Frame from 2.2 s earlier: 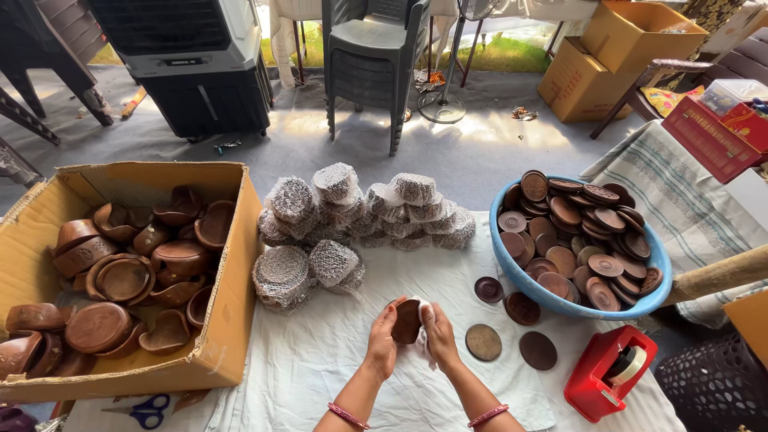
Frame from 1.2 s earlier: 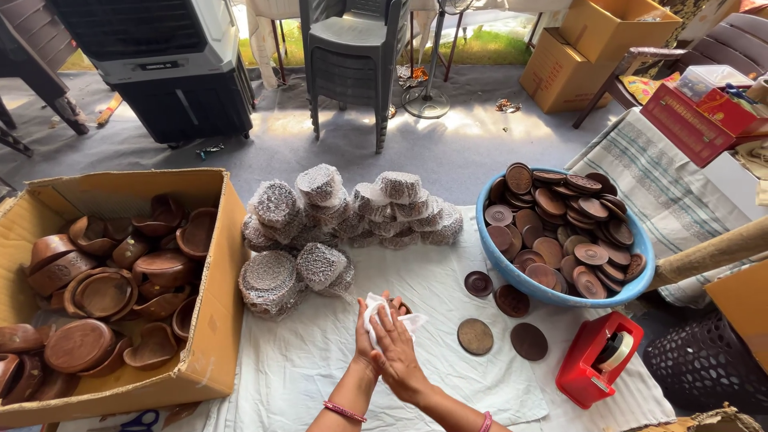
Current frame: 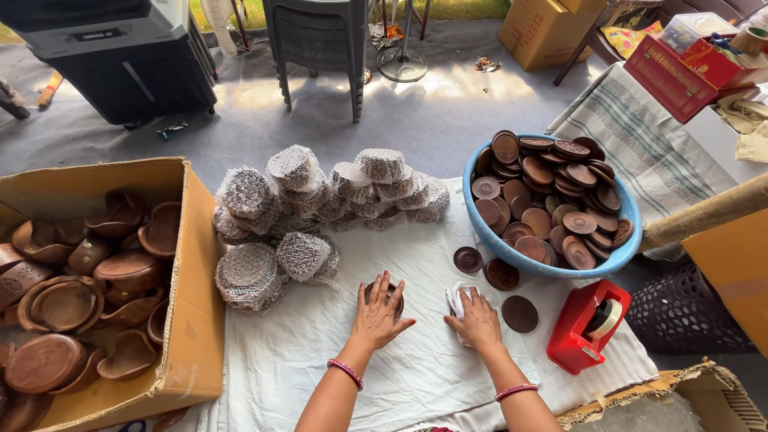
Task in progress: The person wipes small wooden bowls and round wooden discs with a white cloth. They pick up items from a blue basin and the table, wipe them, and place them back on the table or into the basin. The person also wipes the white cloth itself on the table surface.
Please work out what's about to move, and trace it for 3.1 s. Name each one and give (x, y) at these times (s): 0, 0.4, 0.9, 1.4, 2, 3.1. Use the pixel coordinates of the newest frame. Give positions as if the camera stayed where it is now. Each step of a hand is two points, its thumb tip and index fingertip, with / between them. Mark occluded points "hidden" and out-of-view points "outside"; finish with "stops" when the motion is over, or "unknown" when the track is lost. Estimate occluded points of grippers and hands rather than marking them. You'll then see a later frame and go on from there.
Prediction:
white wiping cloth: (460, 306) (473, 294) (488, 296) (517, 305) (481, 283) (448, 341)
plain dark wooden disc: (520, 313) (520, 313) (520, 313) (524, 311) (462, 301) (466, 296)
left hand: (415, 320)/(402, 280) (407, 317)/(391, 284) (405, 320)/(392, 286) (395, 315)/(388, 296) (420, 336)/(435, 320) (427, 355)/(431, 316)
right hand: (445, 318)/(463, 289) (471, 294)/(479, 282) (491, 283)/(499, 280) (500, 313)/(520, 297) (483, 287)/(486, 274) (547, 239)/(553, 221)

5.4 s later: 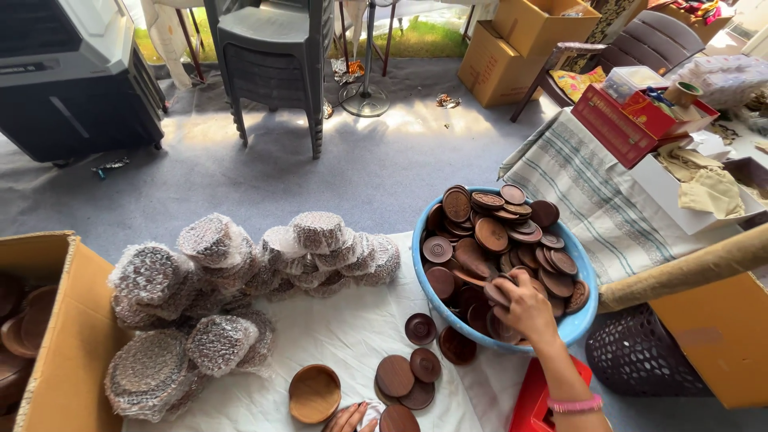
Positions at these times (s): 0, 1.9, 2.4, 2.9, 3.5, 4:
white wiping cloth: (371, 419) hidden outside outside (393, 423) (396, 410)
right hand: (500, 311)/(497, 282) (405, 228)/(426, 225) (433, 338)/(436, 315) outside/(367, 422) (403, 429)/(396, 410) (397, 420)/(393, 396)

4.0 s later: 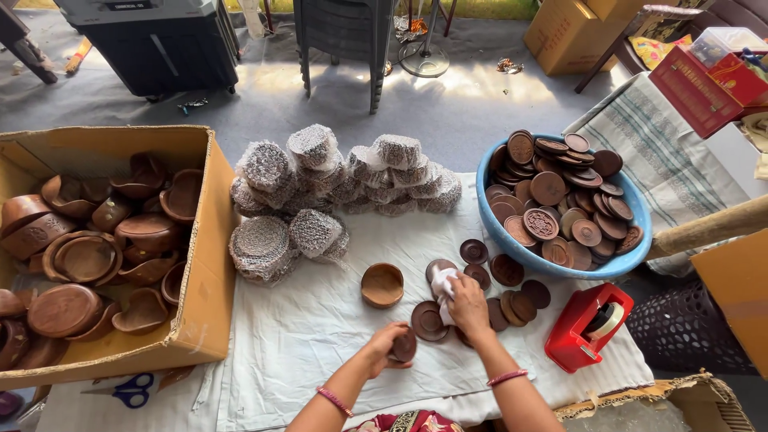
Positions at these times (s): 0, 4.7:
white wiping cloth: (444, 292) (390, 353)
right hand: (444, 300)/(443, 281) (403, 367)/(388, 353)

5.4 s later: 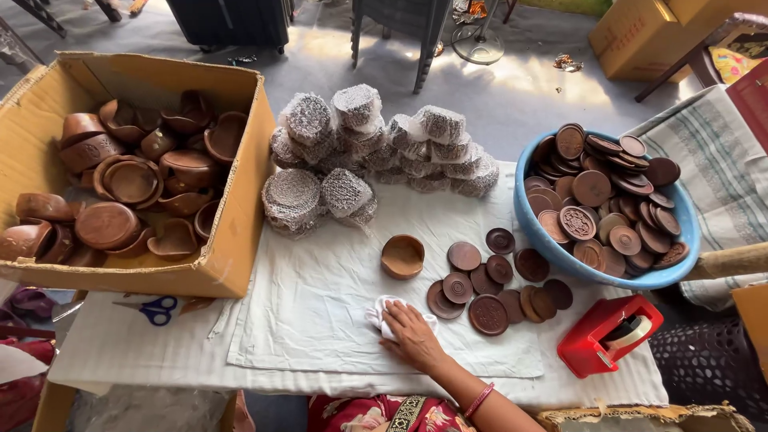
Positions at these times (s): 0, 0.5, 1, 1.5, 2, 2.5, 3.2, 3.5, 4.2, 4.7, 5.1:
white wiping cloth: (389, 314) (390, 309) (376, 291) (379, 286) (378, 275) (389, 238) (391, 224) (383, 237) (400, 230) (391, 234) (392, 235)
small dark wooden disc: hidden hidden (380, 280) (376, 298) hidden hidden (385, 248) (388, 230) (389, 249) (394, 237) (395, 239)
right hand: (389, 339)/(386, 312) (382, 336)/(388, 303) (384, 315)/(382, 286) (383, 307)/(379, 286) (381, 301)/(376, 277) (396, 259)/(387, 242) (394, 251)/(386, 226) (389, 257)/(382, 240) (400, 252)/(393, 238) (394, 257)/(386, 243) (393, 256)/(385, 240)

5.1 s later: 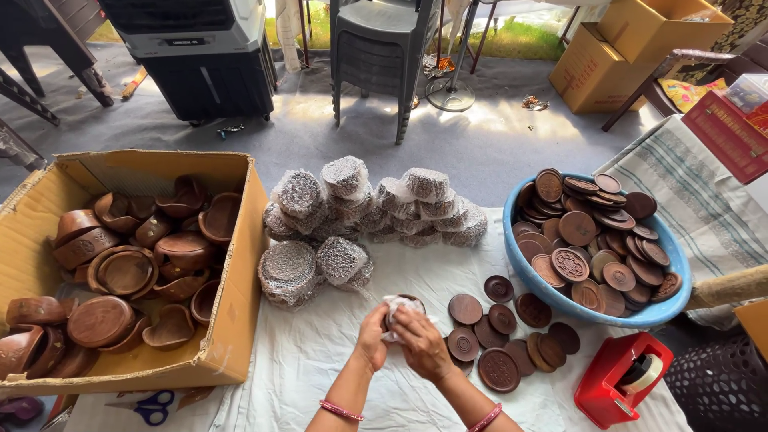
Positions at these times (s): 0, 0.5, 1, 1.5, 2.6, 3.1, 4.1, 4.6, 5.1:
white wiping cloth: (400, 313) (397, 318) (404, 321) (414, 319) (403, 335) (431, 331) (460, 327) (433, 345) (423, 349)
reddish-brown wooden disc: (464, 308) (464, 308) (464, 308) (464, 308) (464, 308) (464, 308) (445, 313) (418, 337) (409, 338)
left hand: (385, 306)/(398, 302) (380, 302)/(392, 299) (380, 309)/(394, 305) (387, 302)/(399, 298) (383, 312)/(412, 312) (420, 328)/(435, 333) (428, 327)/(418, 308) (416, 325)/(412, 328) (409, 324)/(402, 332)
right hand: (403, 335)/(394, 319) (403, 345)/(394, 330) (410, 341)/(400, 332) (427, 332)/(416, 329) (402, 359)/(401, 333) (431, 351)/(429, 328) (457, 305)/(456, 302) (429, 315)/(432, 323) (425, 315)/(421, 331)

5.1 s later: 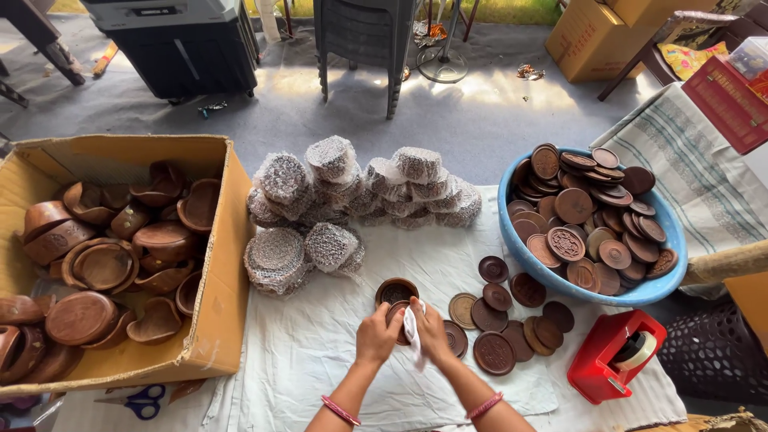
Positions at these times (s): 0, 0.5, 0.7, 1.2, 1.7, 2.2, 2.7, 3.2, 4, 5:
white wiping cloth: (414, 331) (425, 323) (429, 320) (439, 313) (390, 298) (392, 291) (388, 291) (404, 283) (387, 290) (381, 293)
small dark wooden disc: (396, 295) (393, 298) (406, 298) (440, 299) (425, 309) stops
reddish-brown wooden disc: (400, 322) (362, 300) (368, 315) (389, 311) hidden hidden hidden hidden hidden hidden
left hand: (399, 307)/(392, 315) (360, 305)/(360, 309) (360, 306)/(361, 315) (383, 305)/(379, 300) (368, 294)/(398, 287) (373, 291)/(402, 286) (370, 289)/(403, 284) (365, 289)/(403, 283) (373, 289)/(402, 291) (369, 282)/(390, 274)
right hand: (416, 298)/(412, 313) (392, 306)/(391, 296) (397, 309)/(395, 301) (432, 298)/(437, 289) (387, 310)/(385, 288) (383, 296)/(385, 278) (382, 299)/(383, 286) (381, 303)/(381, 284) (391, 306)/(398, 302) (376, 308)/(379, 299)

